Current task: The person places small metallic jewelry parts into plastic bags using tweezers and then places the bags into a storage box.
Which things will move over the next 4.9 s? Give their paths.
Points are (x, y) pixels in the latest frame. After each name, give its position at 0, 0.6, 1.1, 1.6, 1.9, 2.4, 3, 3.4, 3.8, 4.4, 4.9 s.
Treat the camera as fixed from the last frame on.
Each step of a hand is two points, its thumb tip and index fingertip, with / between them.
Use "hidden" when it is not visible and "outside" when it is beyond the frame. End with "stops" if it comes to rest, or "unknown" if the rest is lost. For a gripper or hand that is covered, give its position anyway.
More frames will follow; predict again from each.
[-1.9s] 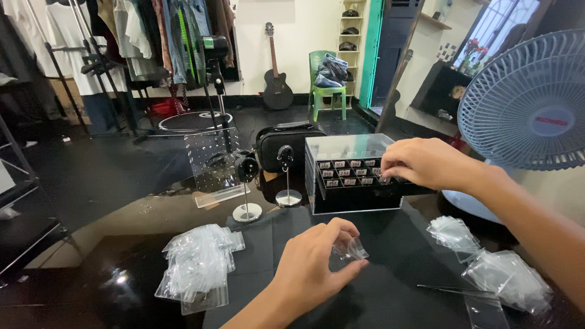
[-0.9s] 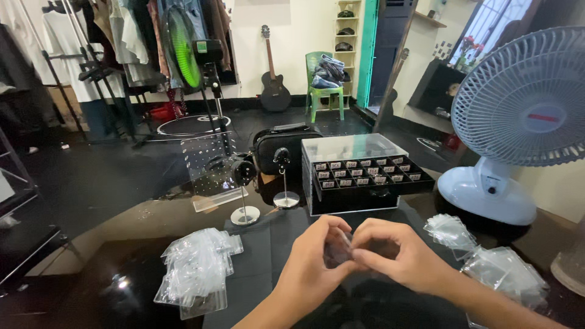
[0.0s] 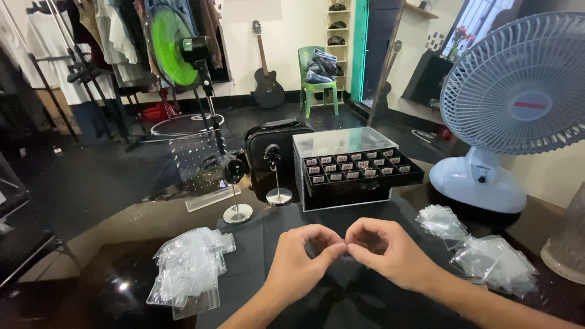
small clear zip bag: (345, 262) (349, 253) (351, 250) (349, 250) (346, 261) (239, 243) hidden hidden hidden hidden hidden
small clear zip bag: hidden hidden hidden hidden hidden hidden (440, 215) (457, 207) (361, 260) (355, 265) (347, 256)
left hand: (344, 247)/(341, 251) (346, 243)/(339, 251) (345, 241)/(340, 248) (340, 236)/(341, 239) (342, 243)/(341, 244) (237, 234)/(243, 225) (289, 219)/(288, 217) (310, 228)/(300, 232) (356, 249)/(354, 243) (347, 250)/(344, 254) (358, 261)/(349, 244)
right hand: (348, 247)/(348, 252) (350, 237)/(356, 246) (356, 236)/(361, 243) (356, 233)/(359, 241) (347, 246)/(358, 255) (429, 167)/(419, 173) (439, 216)/(437, 211) (454, 195)/(458, 196) (369, 243)/(365, 245) (350, 250)/(353, 252) (356, 246)/(353, 238)

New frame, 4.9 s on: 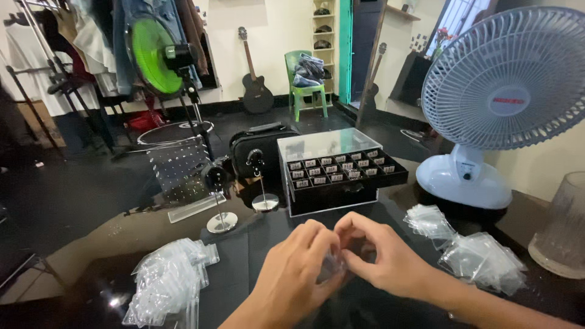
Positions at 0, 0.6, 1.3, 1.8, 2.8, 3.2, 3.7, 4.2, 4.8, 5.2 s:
small clear zip bag: (332, 265) (326, 253) (324, 250) (322, 249) (343, 271) (342, 274) (338, 257) (245, 268) hidden hidden
left hand: (344, 270)/(333, 252) (338, 265)/(331, 234) (337, 263)/(326, 232) (337, 266)/(322, 227) (334, 251)/(333, 255) (331, 248)/(327, 258) (327, 243)/(324, 250) (247, 258)/(241, 262) (226, 228)/(237, 228) (298, 263)/(299, 264)
right hand: (341, 253)/(337, 246) (357, 180)/(356, 181) (357, 177)/(361, 179) (334, 241)/(336, 240) (340, 244)/(342, 250) (337, 245)/(340, 253) (338, 238)/(343, 245) (368, 206)/(359, 207) (432, 214)/(428, 211) (437, 208)/(437, 209)

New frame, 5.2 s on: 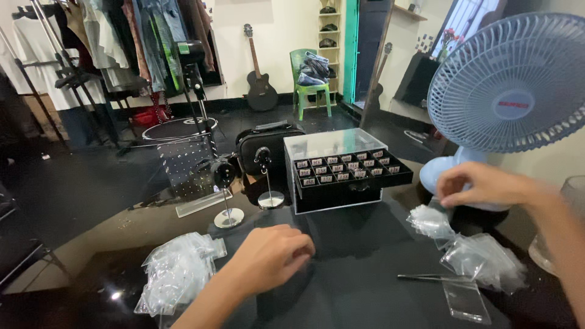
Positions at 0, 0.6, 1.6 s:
small clear zip bag: (441, 209) (329, 273) (328, 272)
left hand: (304, 254)/(306, 256) (330, 250)/(338, 250) (317, 252)/(325, 257)
right hand: (440, 206)/(441, 207) (340, 253)/(332, 262) (337, 255)/(334, 262)

